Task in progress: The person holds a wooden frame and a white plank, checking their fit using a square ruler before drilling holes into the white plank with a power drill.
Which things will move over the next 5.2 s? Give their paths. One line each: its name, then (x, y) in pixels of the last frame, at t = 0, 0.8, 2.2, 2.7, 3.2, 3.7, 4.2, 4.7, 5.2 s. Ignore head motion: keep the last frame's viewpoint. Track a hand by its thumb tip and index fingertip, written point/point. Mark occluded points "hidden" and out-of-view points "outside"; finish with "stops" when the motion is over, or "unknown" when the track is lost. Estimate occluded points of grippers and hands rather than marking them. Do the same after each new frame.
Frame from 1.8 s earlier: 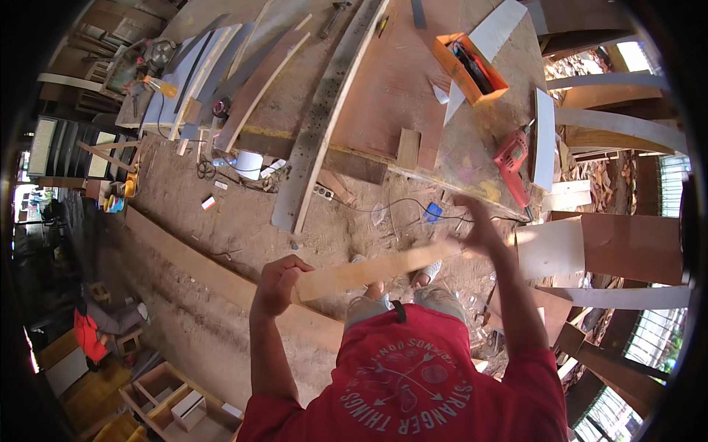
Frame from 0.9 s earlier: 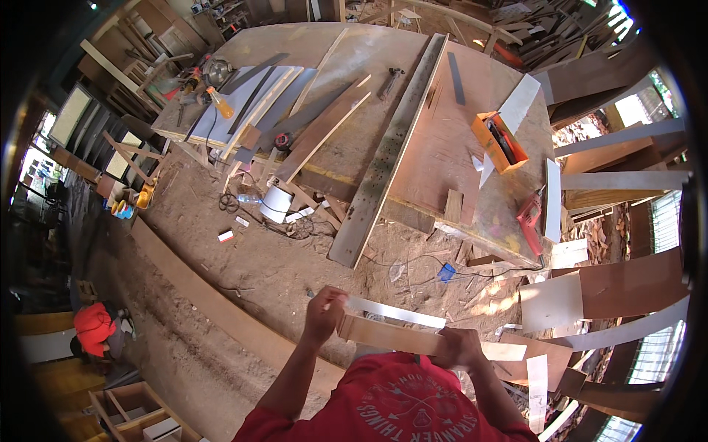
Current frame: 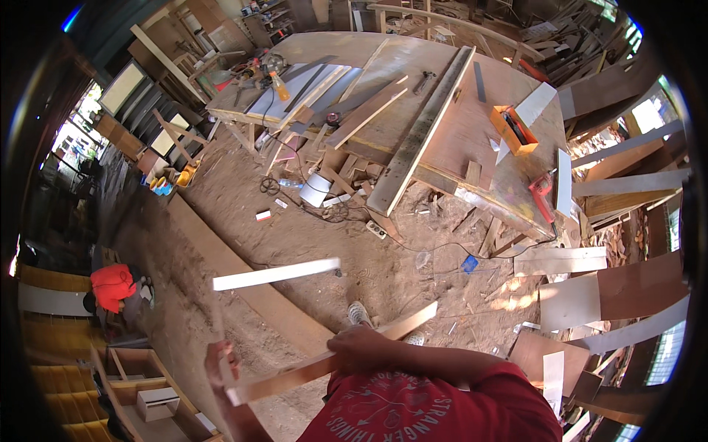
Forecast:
U-shaped wooden frame: (221, 337) (249, 201) (402, 107) (394, 112) (386, 113) (398, 116) stops
white plank: (564, 182) (564, 182) (564, 182) (562, 179) (569, 142) (474, 118) (423, 131) (410, 133) (411, 130)
left hand: (218, 344)/(224, 346) (273, 233)/(272, 225) (393, 126)/(389, 134) (387, 138)/(378, 144) (383, 143)/(367, 141) (381, 140)/(384, 151) (387, 143)/(392, 151) (390, 139)/(393, 148) (393, 136)/(396, 147)
right hand: (339, 371)/(337, 350) (370, 229)/(369, 219) (524, 183)/(532, 181) (547, 209)/(566, 211) (546, 165)/(559, 172) (477, 143)/(475, 157) (428, 152)/(428, 157) (407, 155)/(409, 164) (408, 157)/(410, 161)

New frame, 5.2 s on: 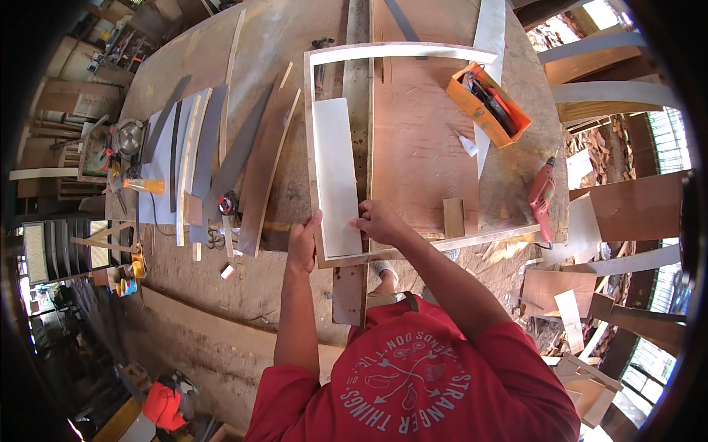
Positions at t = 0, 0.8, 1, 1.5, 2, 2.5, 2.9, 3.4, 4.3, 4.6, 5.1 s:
white plank: (336, 177) (334, 175) (334, 174) (334, 176) (335, 176) (356, 144) (392, 127) (432, 168) (547, 216) (396, 277) (260, 299)
left hand: (317, 211)/(327, 213) (327, 208)/(331, 216) (330, 212)/(331, 218) (332, 214)/(327, 221) (332, 214)/(324, 219) (320, 209)/(325, 222) (340, 207)/(347, 198) (373, 225)/(378, 216) (458, 333)/(456, 292) (398, 315)/(394, 295) (315, 337)/(302, 318)
right hand: (351, 221)/(355, 220) (354, 226)/(360, 227) (355, 225)/(361, 227) (354, 224)/(362, 227) (352, 224)/(362, 225) (366, 202)/(364, 202) (402, 182)/(396, 181) (442, 201)/(429, 202) (506, 265)/(496, 249) (421, 304)/(409, 291) (294, 312)/(293, 300)

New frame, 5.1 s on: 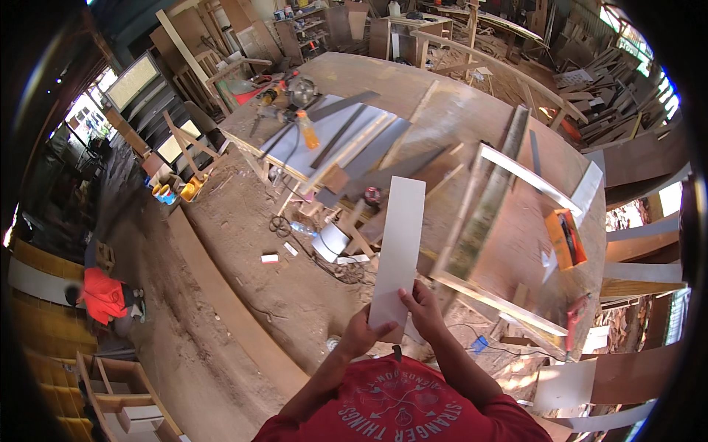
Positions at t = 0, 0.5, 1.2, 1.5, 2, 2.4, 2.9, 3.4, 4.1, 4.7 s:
white plank: (399, 256) (277, 216) (224, 158) (224, 144) (225, 122) (222, 100) (238, 80) (274, 57) (308, 38) (328, 28)
left hand: (394, 323)/(386, 306) (272, 290)/(274, 282) (198, 210)/(201, 213) (188, 192)/(189, 195) (186, 145)/(188, 146) (192, 125)/(193, 127) (218, 93)/(217, 95) (256, 67)/(256, 70) (312, 31)/(313, 33) (327, 26)/(323, 31)
right hand: (398, 291)/(395, 286) (280, 224)/(276, 230) (226, 159)/(226, 167) (224, 145)/(225, 150) (222, 123)/(225, 126) (219, 101)/(221, 105) (234, 82)/(236, 86) (271, 57)/(272, 63) (312, 38)/(317, 41) (338, 23)/(343, 26)

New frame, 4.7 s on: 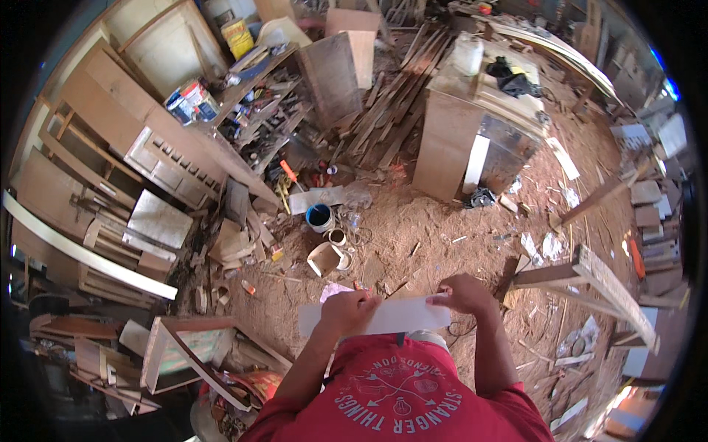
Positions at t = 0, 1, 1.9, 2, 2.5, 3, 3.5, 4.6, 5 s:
white plank: (382, 316) (323, 146) (337, 164) (334, 169) (329, 171) (324, 163) (334, 150) (337, 161) (339, 160)
metal square ruler with red handle: hidden hidden (339, 155) (339, 155) (342, 152) (330, 119) (343, 139) (349, 143) (355, 145)
left hand: (378, 303)/(361, 309) (311, 141)/(313, 158) (333, 165)/(333, 172) (330, 171)/(330, 177) (324, 176)/(329, 182) (319, 167)/(327, 166) (330, 148)/(340, 157) (338, 158)/(341, 164) (338, 157)/(344, 166)
right hand: (428, 303)/(439, 295) (348, 110)/(349, 118) (347, 155)/(344, 155) (343, 161)/(337, 159) (350, 152)/(354, 151) (340, 120)/(347, 127) (351, 134)/(357, 134) (355, 130)/(358, 131) (365, 131)/(367, 132)

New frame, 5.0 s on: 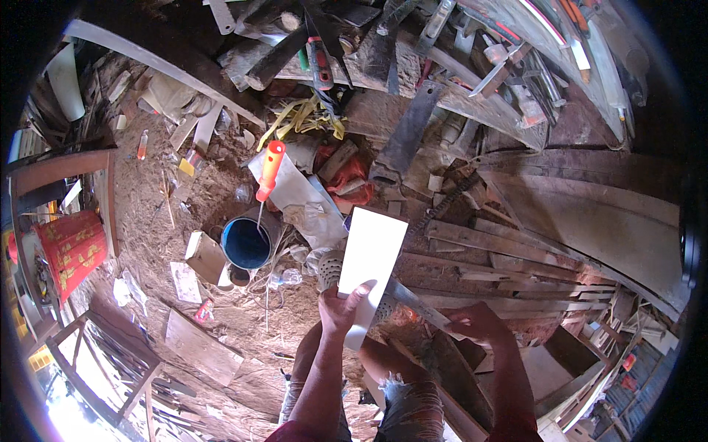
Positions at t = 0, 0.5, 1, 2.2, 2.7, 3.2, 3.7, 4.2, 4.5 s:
white plank: (368, 274) (366, 287) (267, 382) hidden hidden outside outside (89, 436) hidden
metal square ruler with red handle: (415, 304) (418, 321) outside hidden hidden hidden hidden hidden hidden
left hand: (366, 286)/(356, 286) (363, 304)/(361, 297) (260, 401)/(281, 379) unknown
right hand: (447, 330)/(449, 324) (444, 351)/(443, 342) outside/(526, 441) unknown

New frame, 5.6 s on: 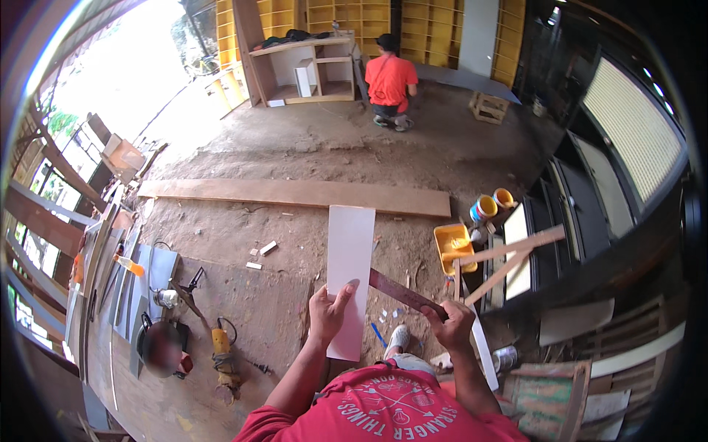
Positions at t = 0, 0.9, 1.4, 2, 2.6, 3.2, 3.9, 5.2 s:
white plank: (348, 278) (266, 169) (222, 147) (163, 167) (132, 170) (112, 192) (117, 250) (112, 244)
metal square ruler with red handle: (400, 293) (304, 156) (249, 144) (184, 153) (143, 152) (110, 176) (86, 236) (105, 245)
left hand: (349, 286)/(350, 283) (264, 167)/(271, 174) (225, 149)/(226, 157) (165, 165)/(168, 172) (132, 169)/(138, 172) (114, 191)/(117, 193) (119, 249)/(119, 256) (112, 228)/(116, 235)
right hand: (422, 309)/(442, 318) (335, 143)/(336, 144) (261, 139)/(259, 142) (197, 136)/(197, 138) (146, 157)/(145, 164) (111, 179)/(113, 181) (97, 223)/(95, 229) (106, 231)/(108, 235)

